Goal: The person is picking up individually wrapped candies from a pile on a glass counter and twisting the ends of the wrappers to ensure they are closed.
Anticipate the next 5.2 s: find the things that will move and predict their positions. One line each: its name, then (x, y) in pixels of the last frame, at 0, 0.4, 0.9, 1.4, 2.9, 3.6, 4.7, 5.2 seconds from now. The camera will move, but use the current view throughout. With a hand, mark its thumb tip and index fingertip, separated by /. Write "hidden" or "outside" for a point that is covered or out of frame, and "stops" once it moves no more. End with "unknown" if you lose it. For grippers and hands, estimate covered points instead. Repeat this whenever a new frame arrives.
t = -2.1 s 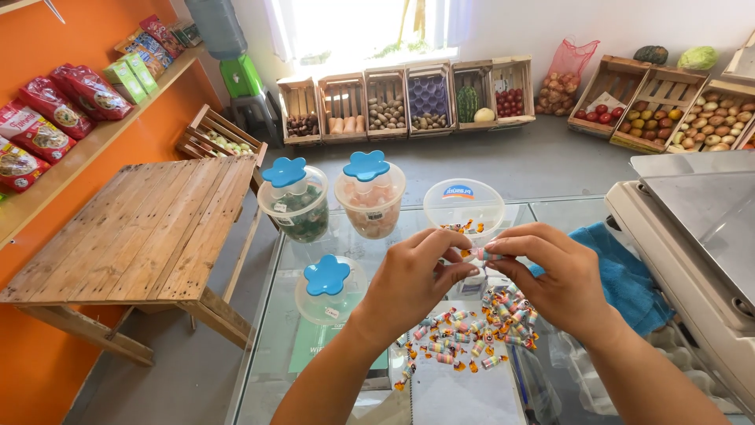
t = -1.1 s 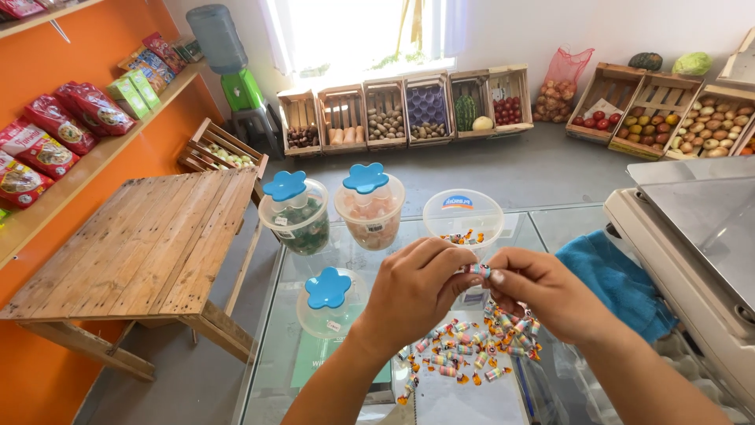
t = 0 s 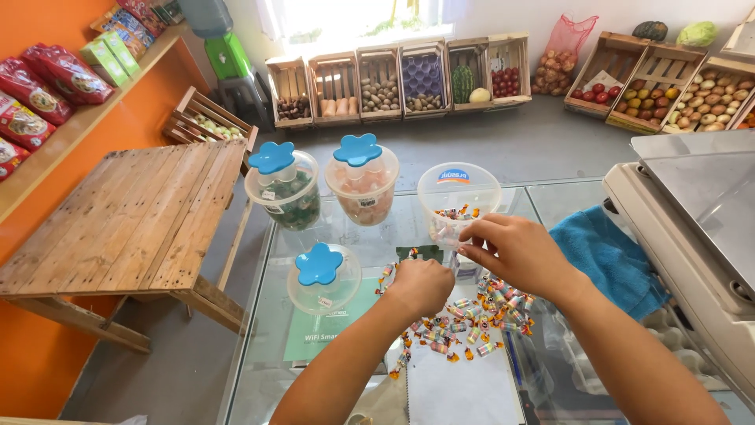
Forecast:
pastel candy roll in twisted wrapper: hidden (457, 250) (485, 250) (480, 249) (475, 206) hidden hidden hidden
left hand: (435, 294)/(432, 294) (457, 243)/(448, 234) (473, 258)/(471, 235) (459, 245)/(463, 253) (460, 232)/(460, 227) (438, 291)/(438, 283) (477, 249)/(472, 258) (474, 252)/(445, 241)
right hand: (467, 246)/(465, 242) (452, 289)/(450, 249) (477, 252)/(482, 236) (478, 253)/(475, 242) (490, 215)/(491, 205) (471, 227)/(465, 223) (481, 256)/(477, 264) (512, 235)/(473, 254)

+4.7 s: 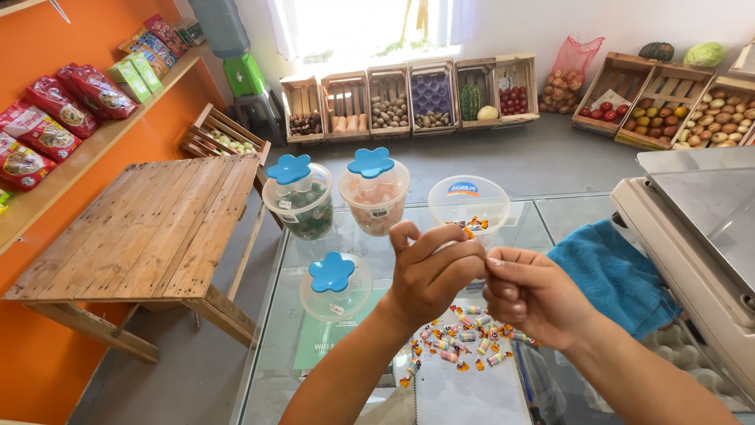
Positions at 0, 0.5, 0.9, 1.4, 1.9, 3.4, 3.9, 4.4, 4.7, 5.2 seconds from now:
pastel candy roll in twisted wrapper: (485, 256) (482, 254) (484, 247) (481, 216) hidden hidden hidden hidden hidden hidden
pastel candy roll in twisted wrapper: hidden hidden hidden hidden hidden (496, 263) (484, 240) (471, 244) (485, 201) hidden
left hand: (487, 258)/(483, 266) (484, 260)/(456, 249) (488, 249)/(453, 234) (463, 291)/(466, 268) (463, 285)/(466, 270) (490, 264)/(486, 217) (474, 237)/(477, 213) (469, 244)/(471, 212) (459, 240)/(449, 194) (467, 326)/(471, 311)
right hand: (492, 265)/(488, 274) (521, 245)/(483, 263) (493, 250)/(483, 252) (491, 210)/(495, 210) (485, 243)/(481, 232) (508, 245)/(479, 238) (504, 235)/(490, 253) (480, 247)/(481, 254) (493, 212)/(498, 213) (493, 224)/(494, 221)

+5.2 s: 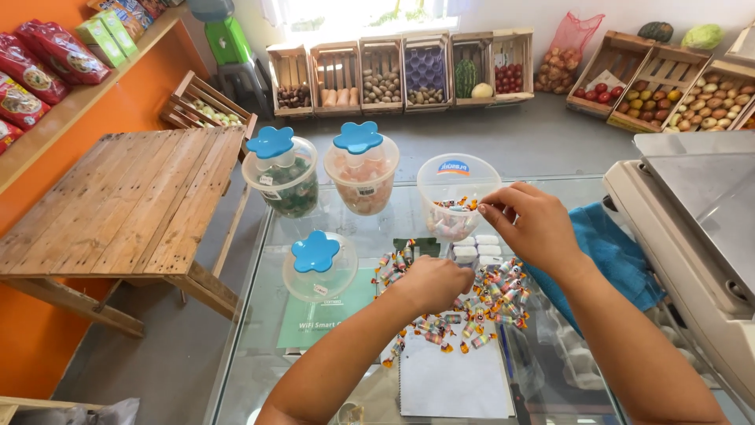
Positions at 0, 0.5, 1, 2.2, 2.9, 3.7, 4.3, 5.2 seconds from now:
pastel candy roll in twisted wrapper: hidden (453, 236) (460, 228) (479, 247) (488, 231) hidden hidden hidden
pastel candy roll in twisted wrapper: hidden hidden hidden hidden hidden hidden (460, 245) (474, 235)
left hand: (454, 308)/(458, 293) (448, 248)/(451, 234) (456, 237)/(463, 220) (484, 252)/(484, 245) (483, 236)/(483, 225) (441, 272)/(452, 271) (450, 254)/(458, 234) (471, 237)/(473, 188)
right hand: (485, 206)/(486, 203) (484, 238)/(473, 223) (476, 236)/(464, 222) (489, 237)/(480, 240) (494, 227)/(484, 238) (486, 190)/(483, 177) (476, 242)/(472, 231) (480, 242)/(455, 223)

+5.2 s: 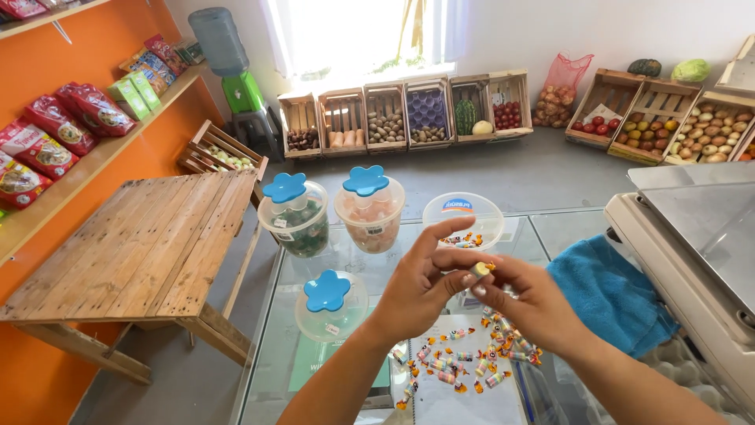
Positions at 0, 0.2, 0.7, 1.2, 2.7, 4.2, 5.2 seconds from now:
pastel candy roll in twisted wrapper: (478, 273) (480, 270) (480, 270) (468, 240) hidden hidden hidden
left hand: (475, 276)/(473, 229) (478, 277)/(462, 216) (468, 266)/(486, 259) (454, 250)/(449, 226) (465, 239)/(464, 241) (445, 249)/(463, 240) (429, 291)/(411, 285)
right hand: (484, 279)/(459, 261) (500, 277)/(503, 247) (493, 271)/(485, 282) (485, 248)/(477, 246) (480, 252)/(479, 249) (471, 258)/(465, 287) (479, 226)/(485, 215)

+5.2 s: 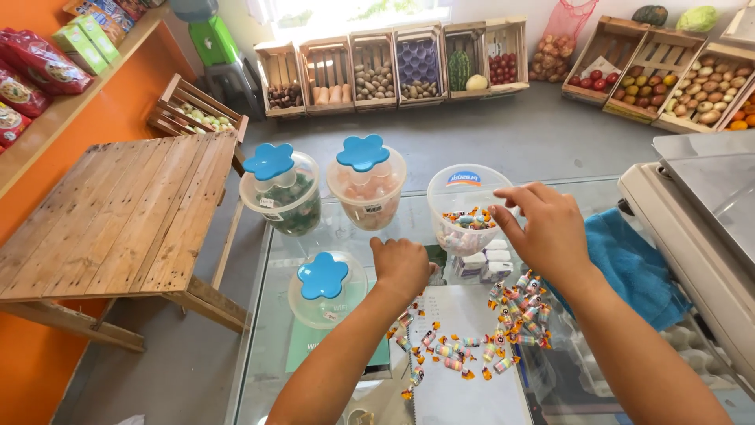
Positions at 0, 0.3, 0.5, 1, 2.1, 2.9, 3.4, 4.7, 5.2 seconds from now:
pastel candy roll in twisted wrapper: hidden (449, 257) (467, 252) (462, 246) (490, 248) hidden hidden hidden hidden
pastel candy roll in twisted wrapper: hidden hidden hidden hidden hidden hidden (470, 247) (472, 256) (454, 248)
left hand: (431, 269)/(412, 263) (444, 262)/(431, 255) (469, 261)/(456, 245) (465, 259)/(454, 243) (479, 255)/(481, 246) (421, 280)/(405, 267) (457, 238)/(464, 248) (478, 261)/(481, 244) (461, 284)/(477, 256)
right hand: (492, 204)/(498, 192) (479, 239)/(470, 230) (475, 246)/(463, 259) (471, 257)/(465, 259) (495, 244)/(489, 251) (498, 208)/(496, 196) (474, 258)/(459, 260) (492, 269)/(495, 259) (484, 274)/(471, 268)

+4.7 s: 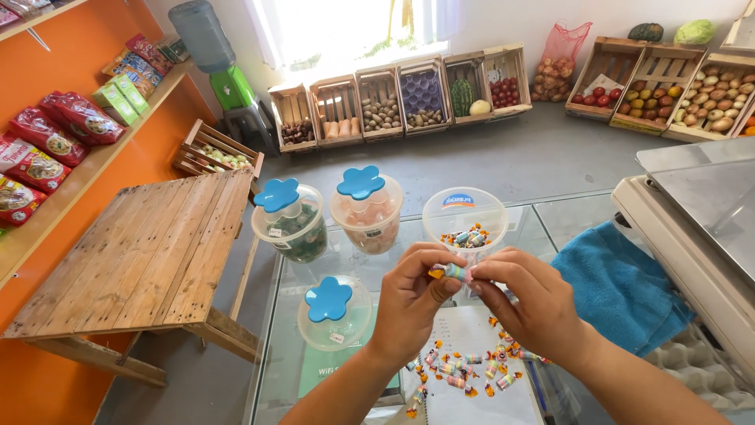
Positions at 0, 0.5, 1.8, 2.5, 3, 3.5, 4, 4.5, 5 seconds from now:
pastel candy roll in twisted wrapper: (453, 272) (435, 266) (453, 273) (460, 296) (463, 277) (477, 224) hidden hidden hidden
left hand: (457, 276)/(460, 260) (443, 298)/(458, 271) (444, 268)/(446, 265) (457, 308)/(473, 257) (461, 283)/(431, 267) (433, 278)/(428, 243) (417, 311)/(413, 306) (449, 304)/(447, 267) (449, 266)/(448, 276)
right hand: (473, 284)/(475, 274) (473, 290)/(461, 285) (459, 274)/(456, 284) (486, 298)/(479, 282) (481, 283)/(481, 273) (487, 227)/(485, 221) (490, 234)/(483, 222) (458, 287)/(455, 284) (465, 271)/(468, 289)

